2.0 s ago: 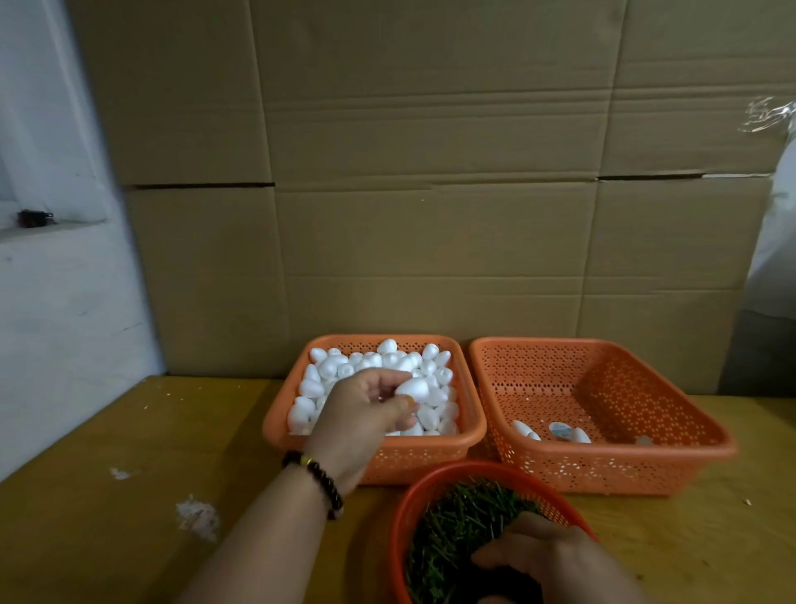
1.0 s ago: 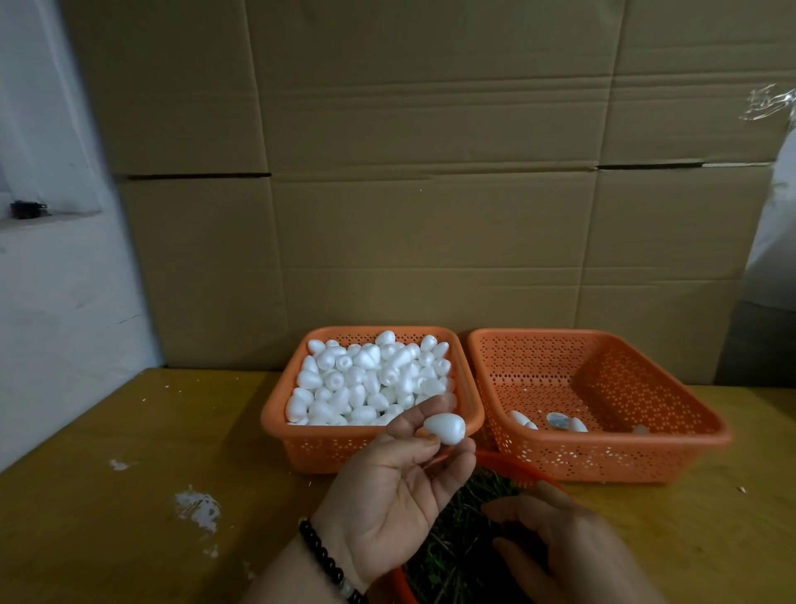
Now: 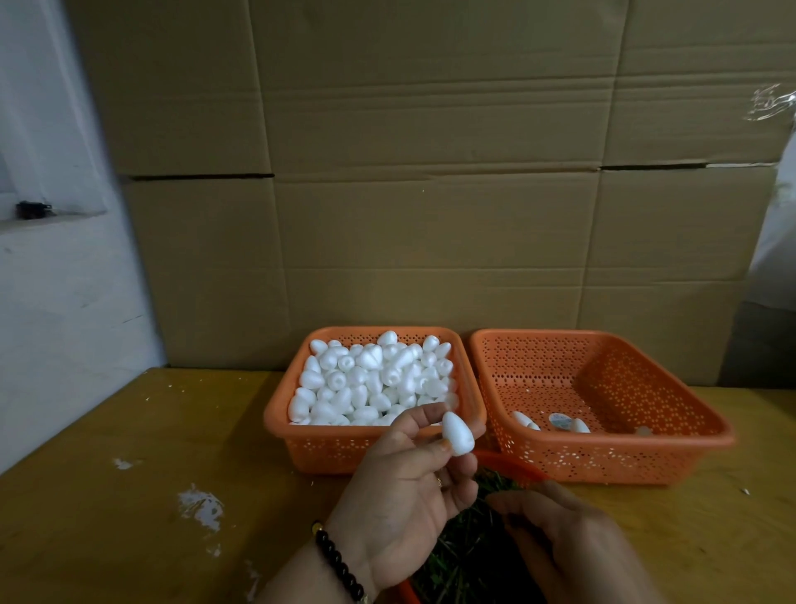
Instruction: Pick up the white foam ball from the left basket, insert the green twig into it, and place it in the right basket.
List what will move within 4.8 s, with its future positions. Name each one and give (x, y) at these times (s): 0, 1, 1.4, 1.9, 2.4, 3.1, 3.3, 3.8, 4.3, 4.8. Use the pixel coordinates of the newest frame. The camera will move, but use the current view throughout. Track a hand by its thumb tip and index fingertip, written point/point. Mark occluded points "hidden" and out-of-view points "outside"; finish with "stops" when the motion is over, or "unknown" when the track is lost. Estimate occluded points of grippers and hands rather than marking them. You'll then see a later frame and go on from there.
white foam ball: (458, 433) (458, 436) (461, 435) (456, 433) (467, 439) (469, 444) (474, 448) (484, 457) (491, 463) (494, 466)
left hand: (462, 449)/(462, 412) (465, 446)/(472, 414) (467, 452)/(473, 408) (475, 454)/(474, 409) (469, 441)/(472, 415) (474, 453)/(490, 429) (478, 460)/(491, 431) (494, 475)/(495, 439) (508, 491)/(504, 445) (510, 497)/(505, 452)
right hand: (511, 560)/(486, 519) (513, 527)/(494, 501) (513, 529)/(489, 490) (511, 515)/(490, 459) (508, 516)/(519, 478) (527, 493)/(512, 474) (529, 481)/(511, 461) (519, 496)/(520, 487) (516, 489)/(527, 487) (518, 490)/(521, 487)

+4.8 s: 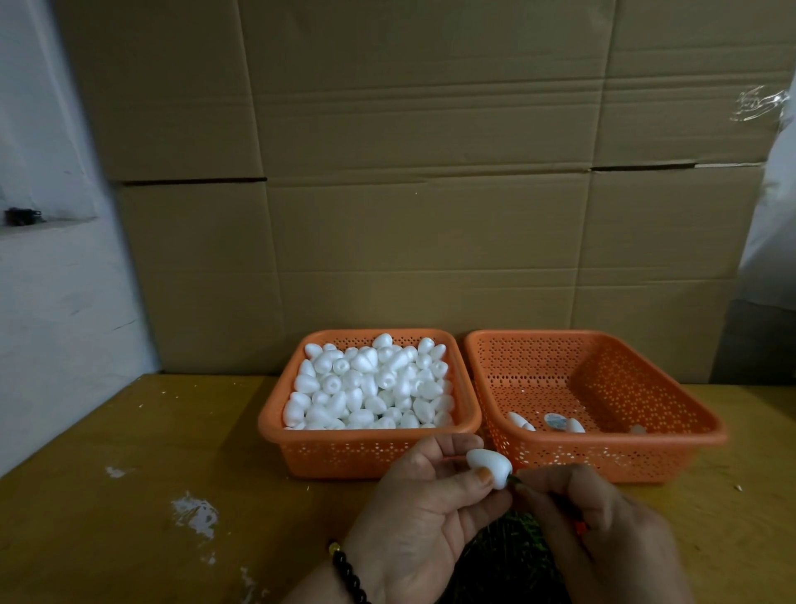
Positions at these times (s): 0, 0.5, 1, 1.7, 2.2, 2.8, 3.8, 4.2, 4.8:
white foam ball: (490, 467) (474, 447) (455, 434) (479, 457) (538, 462) (539, 402) (595, 416) stops
green twig: (515, 479) (484, 443) (463, 408) (471, 426) hidden hidden hidden hidden hidden
left hand: (504, 499)/(499, 453) (479, 459)/(495, 435) (462, 440)/(472, 420) (466, 445)/(490, 443) (499, 465)/(505, 476) (445, 449)/(449, 425) unknown
right hand: (513, 491)/(515, 489) (508, 525)/(510, 457) (502, 528)/(498, 494) (491, 522)/(490, 449) (526, 480)/(524, 456) (540, 500)/(521, 458) unknown

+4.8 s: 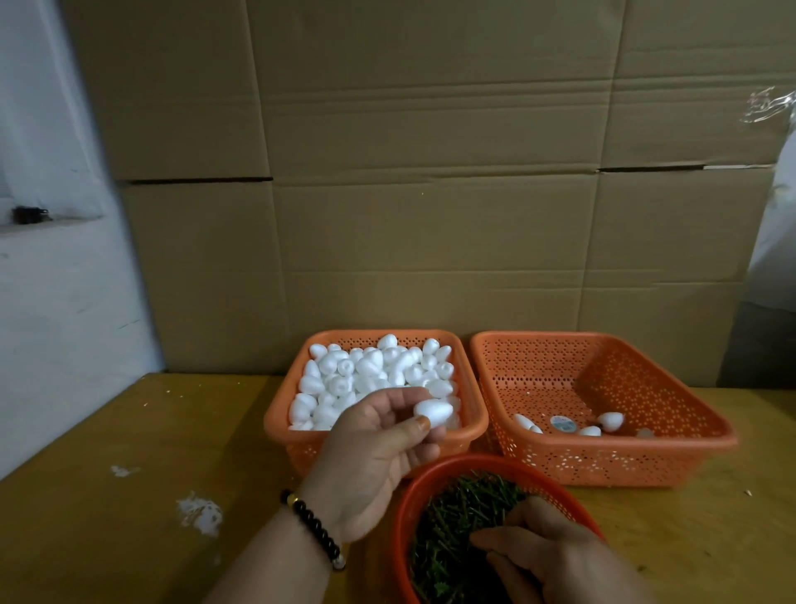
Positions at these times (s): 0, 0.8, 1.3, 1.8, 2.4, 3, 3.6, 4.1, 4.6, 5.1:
white foam ball: (433, 412) (446, 423) (451, 421) (451, 418) (457, 434) stops
left hand: (430, 426)/(432, 399) (451, 441)/(459, 417) (462, 448)/(469, 418) (452, 431)/(476, 415) (456, 449)/(475, 416) (465, 457)/(481, 417) (473, 460)/(468, 420) (466, 447)/(472, 415) (459, 442)/(486, 427) (464, 447)/(482, 424)
right hand: outside/(462, 589) (479, 599)/(471, 568) (477, 575)/(475, 580) (483, 564)/(481, 576) (478, 577)/(477, 579) (487, 567)/(478, 576) (483, 572)/(477, 586) (486, 570)/(480, 587) (484, 577)/(476, 591) (486, 579)/(477, 596)

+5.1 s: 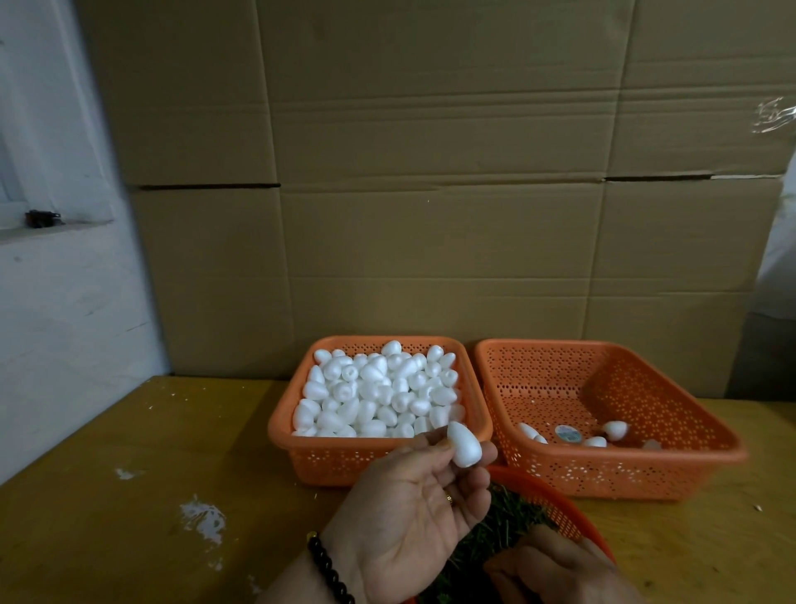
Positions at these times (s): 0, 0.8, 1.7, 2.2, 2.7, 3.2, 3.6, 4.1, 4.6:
white foam ball: (464, 445) (467, 448) (454, 441) (469, 446) (469, 443) (479, 468) (496, 491) (503, 499) (505, 502)
left hand: (468, 457)/(486, 433) (467, 457)/(484, 439) (445, 421)/(483, 436) (468, 449)/(488, 429) (482, 466)/(495, 445) (485, 490)/(494, 454) (499, 516)/(501, 476) (512, 529)/(511, 487) (512, 530)/(513, 488)
right hand: (490, 592)/outside (494, 583)/(488, 600) (491, 580)/(488, 600) (497, 559)/(498, 587) (513, 552)/(502, 534) (523, 520)/(511, 528) (533, 511)/(542, 502) (520, 525)/(534, 518) (524, 561)/(526, 534)

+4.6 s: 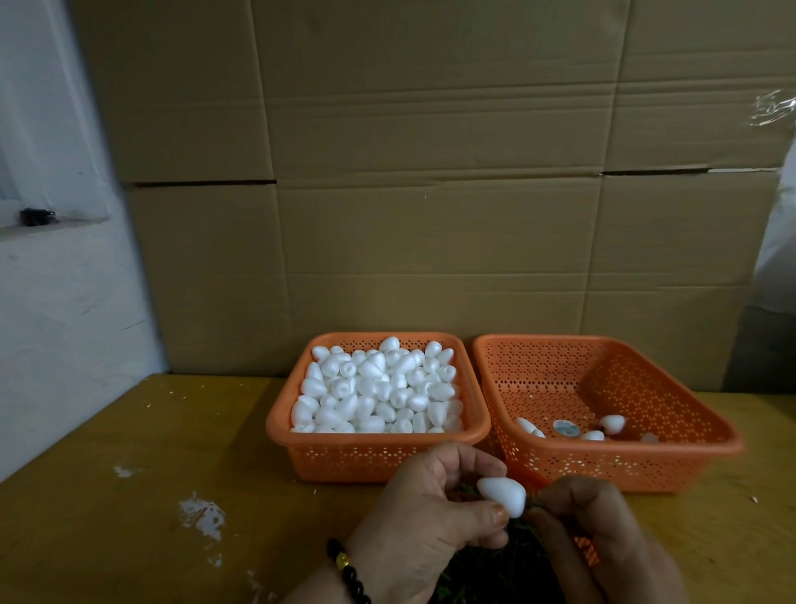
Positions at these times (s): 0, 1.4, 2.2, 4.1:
white foam ball: (502, 496) (462, 437) (530, 504) (531, 391)
green twig: (530, 502) (466, 406) (523, 482) hidden
left hand: (509, 523)/(511, 482) (460, 431)/(486, 417) (558, 560)/(520, 502) (443, 413)/(445, 391)
right hand: (522, 554)/(524, 527) (496, 577)/(503, 511) (514, 522)/(525, 498) (462, 578)/(439, 510)

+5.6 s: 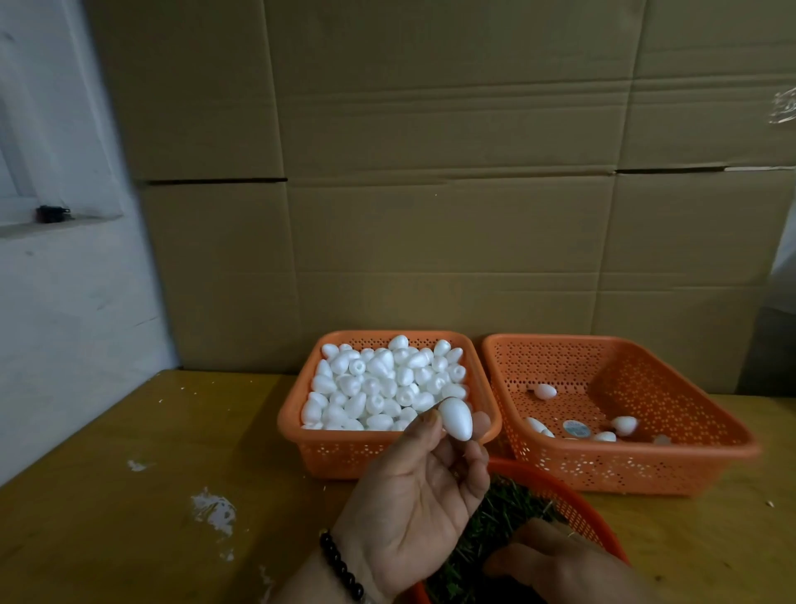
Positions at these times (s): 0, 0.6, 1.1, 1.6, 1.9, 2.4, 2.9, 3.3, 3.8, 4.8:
white foam ball: (456, 418) (457, 418) (455, 421) (455, 426) (455, 426) (460, 430) (462, 433) (463, 434) (464, 435) (496, 459)
left hand: (444, 418)/(482, 413) (458, 429)/(470, 403) (453, 430)/(470, 415) (462, 436)/(480, 425) (457, 431)/(479, 423) (461, 433)/(480, 422) (469, 434)/(487, 421) (466, 435)/(483, 424) (467, 438)/(486, 421) (509, 475)/(507, 443)
right hand: (473, 570)/(441, 520) (476, 573)/(447, 525) (476, 573)/(446, 528) (484, 593)/(447, 528) (494, 593)/(450, 524) (507, 591)/(451, 517) (414, 583)/(400, 521) (485, 573)/(491, 564) (509, 584)/(514, 516) (538, 491)/(546, 477)

